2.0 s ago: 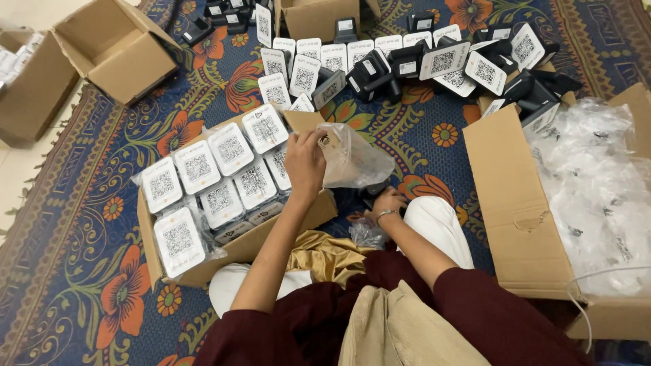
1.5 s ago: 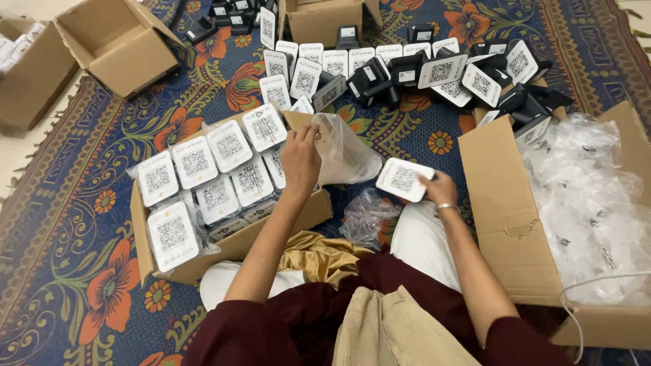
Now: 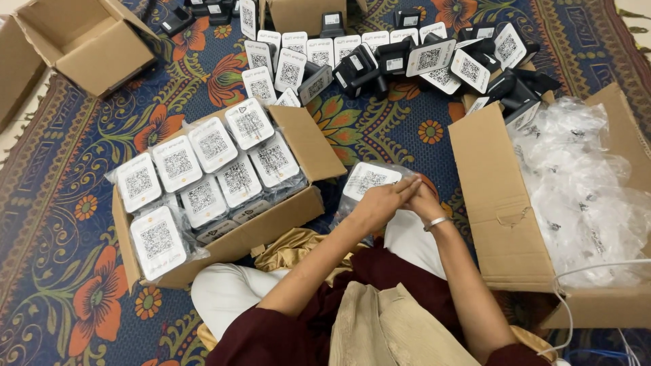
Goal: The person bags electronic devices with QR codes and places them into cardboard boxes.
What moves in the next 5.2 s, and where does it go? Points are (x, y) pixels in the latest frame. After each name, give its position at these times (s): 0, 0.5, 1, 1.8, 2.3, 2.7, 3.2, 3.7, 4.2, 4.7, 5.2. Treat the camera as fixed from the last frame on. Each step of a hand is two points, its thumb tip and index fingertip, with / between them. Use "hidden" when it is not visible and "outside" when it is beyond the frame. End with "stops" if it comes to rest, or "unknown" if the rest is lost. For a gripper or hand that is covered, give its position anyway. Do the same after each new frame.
black device with white QR code face: (370, 183) (359, 197) (349, 210) (360, 207) (357, 207) (357, 208) (319, 204) (211, 208) (181, 215) (174, 214) (181, 213)
clear plastic bag: (370, 186) (370, 210) (362, 205) (364, 200) (360, 204) (358, 203) (319, 204) (211, 210) (181, 217) (173, 214) (181, 213)
left hand: (392, 200)/(419, 179) (364, 195)/(370, 168) (365, 172)/(369, 164) (373, 172)/(377, 166) (356, 185)/(364, 167) (364, 205)/(361, 188) (312, 178)/(311, 183) (203, 196)/(187, 190) (172, 210)/(174, 207) (177, 214)/(153, 208) (183, 213)/(161, 202)
right hand: (398, 189)/(394, 183) (373, 198)/(373, 197) (398, 206)/(398, 199) (383, 182)/(378, 178) (365, 185)/(362, 180) (374, 166)/(369, 166) (331, 236)/(324, 176) (218, 238)/(205, 197) (199, 239)/(182, 208) (204, 253)/(184, 211) (207, 246)/(192, 212)

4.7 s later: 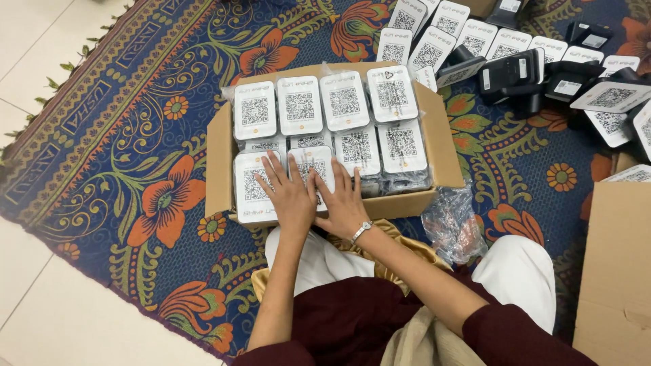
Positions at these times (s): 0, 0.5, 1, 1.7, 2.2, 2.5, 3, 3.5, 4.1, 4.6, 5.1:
black device with white QR code face: outside outside outside outside outside outside outside (519, 211) (493, 254) (557, 284) (536, 265)
clear plastic bag: (453, 224) (453, 224) (438, 222) (553, 215) (621, 195) (642, 197) (591, 198) (532, 195) (523, 222) (479, 233) (490, 262)
left hand: (311, 173)/(289, 156) (312, 172)/(293, 151) (441, 211)/(441, 195) (561, 205)/(552, 184) (589, 180)/(615, 178) (625, 183)/outside (579, 184)/(587, 173) (489, 187)/(495, 203) (480, 222)/(492, 223) (476, 229)/(473, 221) (487, 238)/(512, 220)
right hand: (315, 220)/(316, 172) (320, 214)/(321, 175) (434, 251)/(447, 234) (560, 246)/(565, 227) outside outside outside (514, 242)/(552, 214) (511, 254)/(489, 246) (602, 278)/(574, 256) (577, 269)/(548, 248)

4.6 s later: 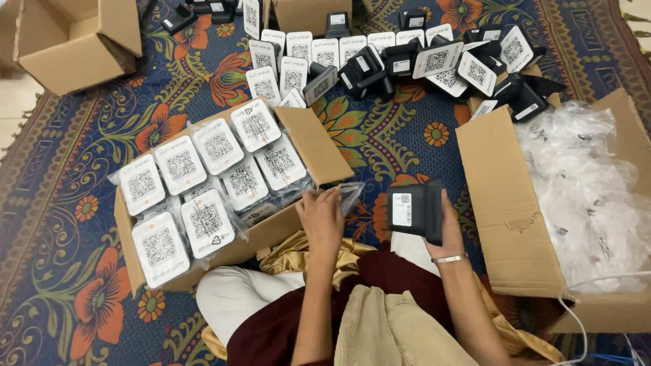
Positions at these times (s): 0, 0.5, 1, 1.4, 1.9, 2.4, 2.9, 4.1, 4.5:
black device with white QR code face: (417, 210) (393, 202) (378, 191) (392, 179) (368, 198) (367, 195) (365, 194) (362, 200) (371, 190)
clear plastic bag: (344, 197) (361, 216) (368, 190) (398, 186) (376, 185) (381, 179) (373, 175) (363, 193) (372, 190)
left hand: (337, 195)/(335, 190) (348, 199)/(357, 177) (404, 214)/(414, 185) (428, 220)/(449, 190) (363, 179)/(363, 177) (357, 146)/(356, 142) (354, 170)/(353, 138) (366, 200)/(370, 180) (371, 175)/(359, 174)
right hand: (444, 191)/(422, 184) (427, 193)/(408, 186) (411, 206)/(408, 198) (403, 198)/(404, 182) (377, 174)/(381, 178) (417, 188)/(418, 186) (391, 187)/(401, 164) (368, 184)/(368, 179) (387, 175)/(384, 167)

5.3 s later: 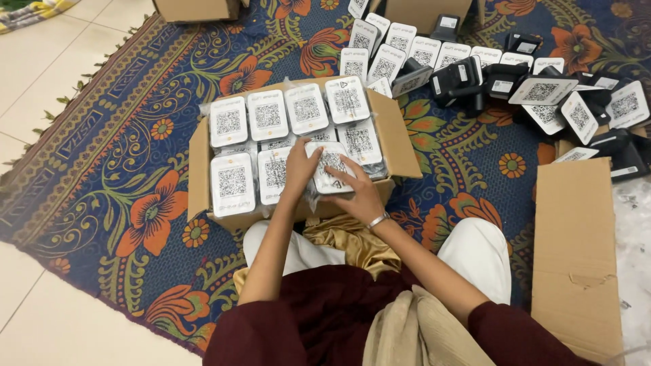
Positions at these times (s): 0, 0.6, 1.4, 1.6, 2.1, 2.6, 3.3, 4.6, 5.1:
black device with white QR code face: (331, 168) (319, 160) (322, 166) (322, 164) (327, 167) stops
clear plastic bag: hidden hidden hidden hidden hidden (643, 305) (509, 165) (456, 226) (475, 265)
left hand: (321, 148)/(308, 141) (306, 158)/(308, 152) (313, 174)/(314, 162) (312, 174)/(317, 162) (512, 212)/(526, 205) (580, 292)/(614, 292) (468, 204)/(450, 179) (400, 175)/(408, 169) (445, 195)/(457, 196)
right hand: (330, 202)/(325, 170) (331, 191)/(313, 165) (333, 199)/(318, 175) (337, 203)/(324, 176) (599, 226)/(604, 214) (650, 293)/outside (515, 205)/(514, 181) (475, 253)/(464, 230) (457, 249)/(434, 240)

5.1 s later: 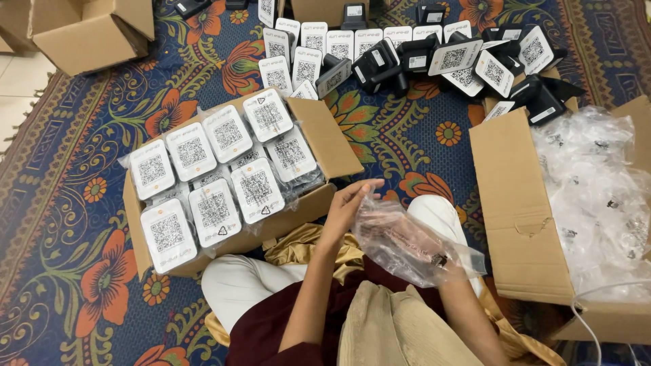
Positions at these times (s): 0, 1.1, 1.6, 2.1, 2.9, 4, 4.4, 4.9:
black device with white QR code face: (376, 64) (376, 64) (376, 64) (376, 64) (376, 64) (421, 147) (518, 175) (408, 177)
clear plastic bag: (412, 242) (405, 228) (382, 191) (369, 178) (337, 102) (339, 121) (368, 154) (394, 214)
left hand: (367, 184)/(380, 181) (375, 182)/(367, 177) (322, 148)/(321, 159) (416, 200)/(402, 168) (325, 118)/(322, 91) (324, 133)/(322, 114) (347, 156)/(362, 130) (357, 172)/(377, 147)
right hand: (394, 231)/(373, 227) (403, 214)/(375, 189) (442, 229)/(439, 174) (401, 208)/(415, 160) (381, 130)/(382, 115) (428, 168)/(453, 157) (505, 176)/(493, 174) (454, 160)/(437, 165)

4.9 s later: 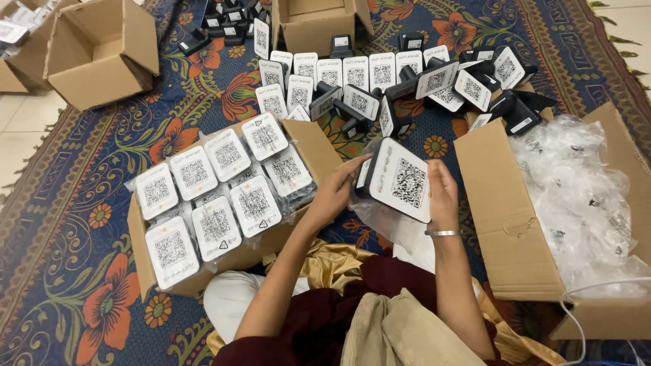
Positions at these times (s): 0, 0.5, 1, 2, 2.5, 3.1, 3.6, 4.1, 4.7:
black device with white QR code face: (397, 180) (359, 201) (346, 227) (347, 218) (350, 224) (348, 227) (348, 229) (319, 203) (285, 177)
clear plastic bag: (387, 216) (359, 204) (347, 225) (362, 207) (363, 214) (352, 219) (350, 226) (320, 205) (287, 179)
left hand: (350, 178)/(367, 154) (368, 213)/(388, 180) (369, 221)/(369, 195) (345, 178)/(349, 174) (360, 189)/(360, 175) (356, 200)/(359, 189) (351, 224)/(361, 211) (312, 176)/(304, 181) (284, 157)/(271, 162)
right hand: (438, 164)/(424, 169) (383, 198)/(392, 190) (356, 216)/(372, 218) (405, 201)/(401, 199) (383, 217)/(399, 200) (365, 207)/(364, 206) (365, 209)/(362, 207) (319, 242)/(317, 195) (281, 205)/(280, 177)

